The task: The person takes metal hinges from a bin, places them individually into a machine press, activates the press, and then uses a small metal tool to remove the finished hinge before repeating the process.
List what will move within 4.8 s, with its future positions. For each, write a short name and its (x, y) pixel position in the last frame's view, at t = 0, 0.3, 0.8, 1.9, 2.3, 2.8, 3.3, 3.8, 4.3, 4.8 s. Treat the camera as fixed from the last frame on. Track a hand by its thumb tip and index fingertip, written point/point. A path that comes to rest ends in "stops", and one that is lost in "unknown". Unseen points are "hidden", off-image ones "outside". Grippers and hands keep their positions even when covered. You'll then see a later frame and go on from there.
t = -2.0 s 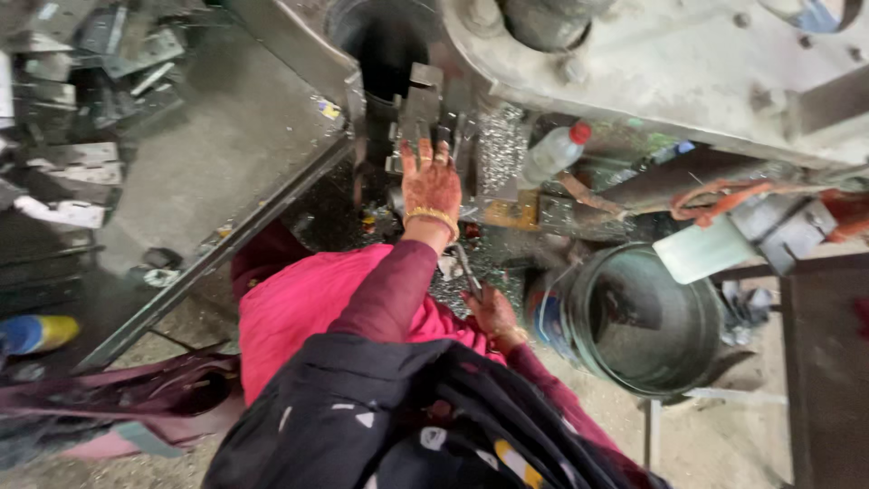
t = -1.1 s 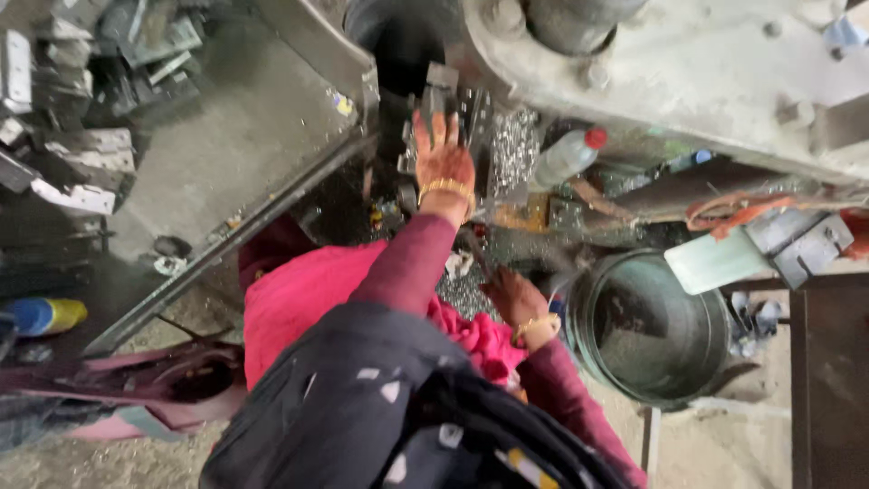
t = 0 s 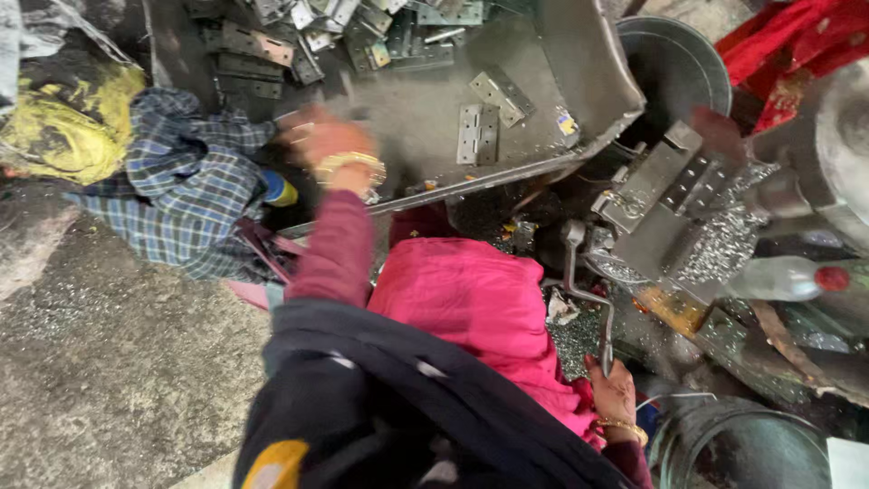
metal crank lever: (602, 303) (605, 307) (627, 312) (635, 316) (632, 314) (612, 312) (619, 318) (607, 313) (611, 301) (618, 306)
steel hinge: hidden hidden hidden (660, 208) (657, 209) (658, 196) (671, 196) (670, 190) (686, 173) (682, 176)
left hand: (362, 125)/(331, 117) (412, 134)/(381, 104) (536, 109)/(510, 56) (643, 242)/(661, 227) (657, 250)/(660, 230) (663, 235)/(664, 219) (664, 231)/(675, 209) (674, 230)/(681, 214) (674, 223)/(679, 208) (617, 280)/(637, 238)
right hand: (587, 357)/(599, 370) (585, 357)/(595, 363) (617, 360)/(625, 365) (622, 356)/(644, 344) (618, 356)/(642, 351) (595, 349)/(608, 353) (611, 343)/(623, 350) (591, 347)/(601, 354) (582, 350)/(593, 356) (607, 358)/(617, 347)

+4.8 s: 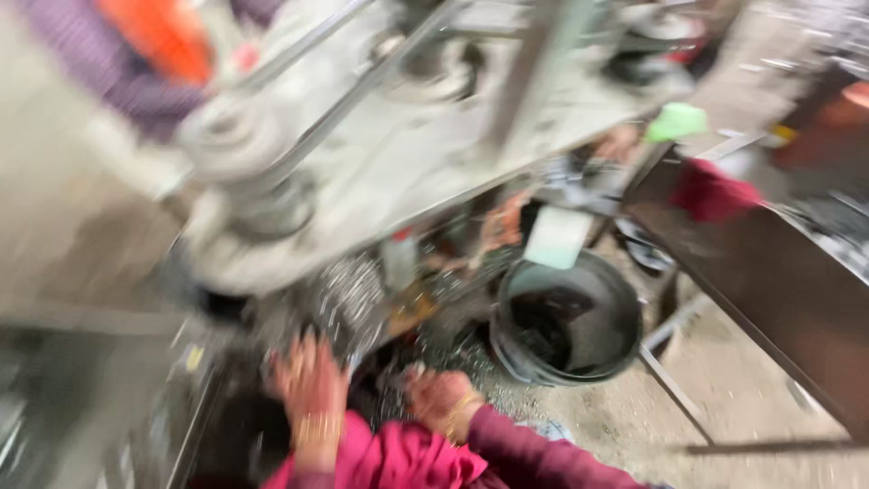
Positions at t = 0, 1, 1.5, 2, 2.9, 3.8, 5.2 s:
metal crank lever: (397, 345) (395, 352) (406, 352) (404, 336) (402, 338) (416, 339) (407, 350)
steel hinge: (106, 466) (106, 466) (106, 466) (106, 466) (78, 473) (196, 352) (298, 285)
left hand: (350, 359)/(321, 330) (324, 301)/(313, 283) (323, 300)/(318, 282) (324, 295)/(319, 285) (174, 452)/(103, 446) (203, 374)/(180, 359) (329, 287)/(319, 273)
right hand: (422, 390)/(422, 371) (417, 375)/(421, 357) (421, 374)/(429, 365) (432, 384)/(440, 369) (442, 377)/(450, 370) (445, 390)/(437, 379) (426, 371)/(439, 359)

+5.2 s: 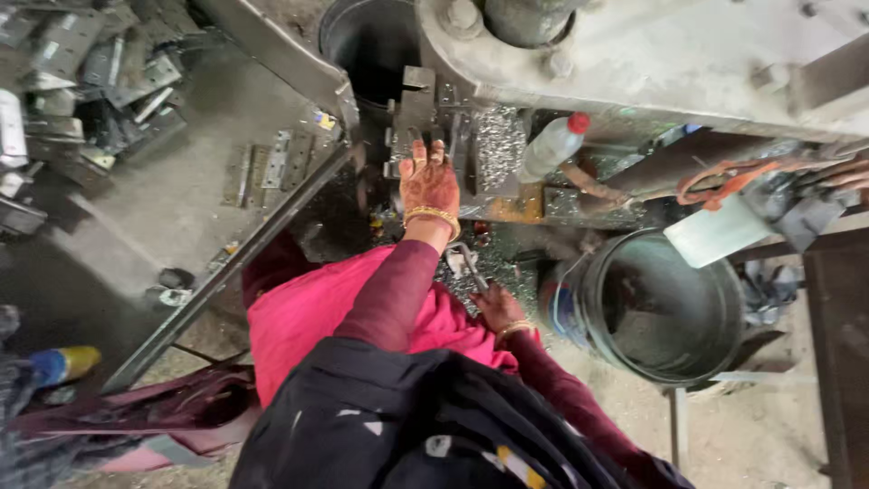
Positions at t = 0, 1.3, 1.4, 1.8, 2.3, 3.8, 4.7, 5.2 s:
steel hinge: (288, 160) (288, 160) (288, 160) (288, 160) (288, 160) (281, 145) (452, 174) (427, 150)
left hand: (444, 162)/(440, 144) (471, 177)/(468, 164) (462, 168)/(455, 162) (447, 181)/(442, 165) (445, 172)/(444, 153) (300, 169)/(277, 143) (465, 213)/(469, 187) (447, 180)/(442, 165)
right hand: (477, 287)/(492, 285) (476, 287)/(488, 278) (478, 285)/(491, 277) (482, 282)/(494, 276) (477, 288)/(493, 291) (479, 306)/(491, 299) (484, 290)/(496, 280) (480, 299)/(495, 297)

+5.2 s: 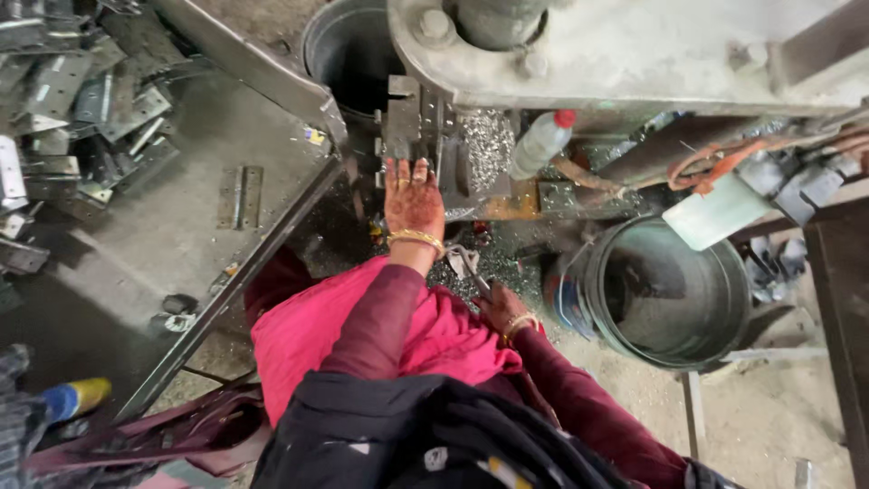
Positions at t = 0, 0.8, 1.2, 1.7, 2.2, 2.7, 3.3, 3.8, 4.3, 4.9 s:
steel hinge: (411, 156) (404, 140) (399, 136) hidden hidden hidden hidden hidden hidden hidden
left hand: (433, 184)/(428, 169) (430, 167)/(427, 153) (431, 175)/(425, 152) (454, 171)/(444, 161) (434, 186)/(427, 165) (436, 173)/(429, 160) (431, 173)/(422, 154) (431, 162)/(426, 136) (248, 199)/(222, 186) (238, 197)/(213, 174)

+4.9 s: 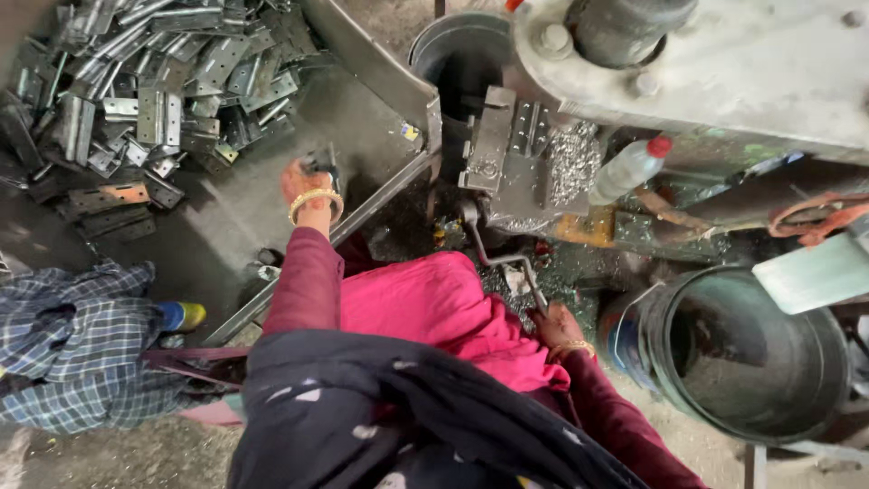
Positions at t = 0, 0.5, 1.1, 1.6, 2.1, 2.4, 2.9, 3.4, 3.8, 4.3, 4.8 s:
metal crank lever: (524, 265) (522, 269) (529, 263) (522, 278) (522, 273) (511, 282) (519, 261) (519, 267) (517, 268) (516, 276) (515, 277)
steel hinge: (322, 164) (485, 178) (490, 169) (491, 160) (486, 152) (477, 143) hidden hidden hidden hidden hidden
steel hinge: hidden hidden hidden hidden hidden hidden (497, 188) (491, 191) (477, 166) (476, 154) (479, 148)
left hand: (316, 179)/(299, 156) (504, 213)/(496, 182) (500, 195)/(500, 183) (503, 184)/(501, 165) (500, 178)/(500, 159) (502, 175)/(499, 161) (505, 211)/(515, 191) (492, 212)/(489, 198) (493, 200)/(488, 188) (497, 191)/(489, 185) (497, 175)/(495, 162)
right hand: (525, 310)/(531, 317) (529, 297)/(542, 293) (531, 299)/(545, 297) (527, 312)/(541, 312) (524, 318)/(537, 297) (522, 314)/(537, 302) (529, 296)/(540, 282) (533, 305)/(546, 294) (522, 304)/(535, 299) (518, 310)/(532, 308) (515, 315)/(513, 304)

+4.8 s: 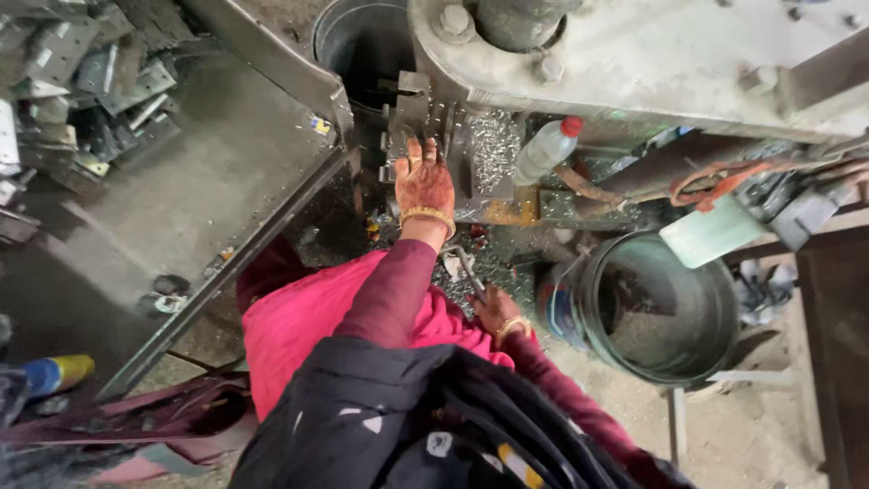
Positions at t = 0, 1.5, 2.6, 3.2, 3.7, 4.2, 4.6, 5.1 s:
metal crank lever: (464, 265) (462, 227) (479, 253) (475, 249) (484, 262) (481, 272) (471, 256) (470, 259)
steel hinge: hidden hidden (432, 175) (437, 182) (445, 176) (438, 166) (428, 147) (429, 133)
left hand: (438, 163)/(435, 150) (194, 175)/(186, 182) (449, 204)/(442, 188) (458, 218)/(461, 201) (453, 205)/(449, 187) (451, 198)/(450, 184) (450, 186)/(448, 165) (448, 184)/(445, 168)
right hand: (467, 303)/(465, 293) (487, 255)/(503, 242) (485, 288)/(505, 268) (484, 288)/(506, 271) (485, 290)/(505, 269) (487, 299)/(500, 296) (483, 292)/(499, 289) (489, 305)/(498, 299)

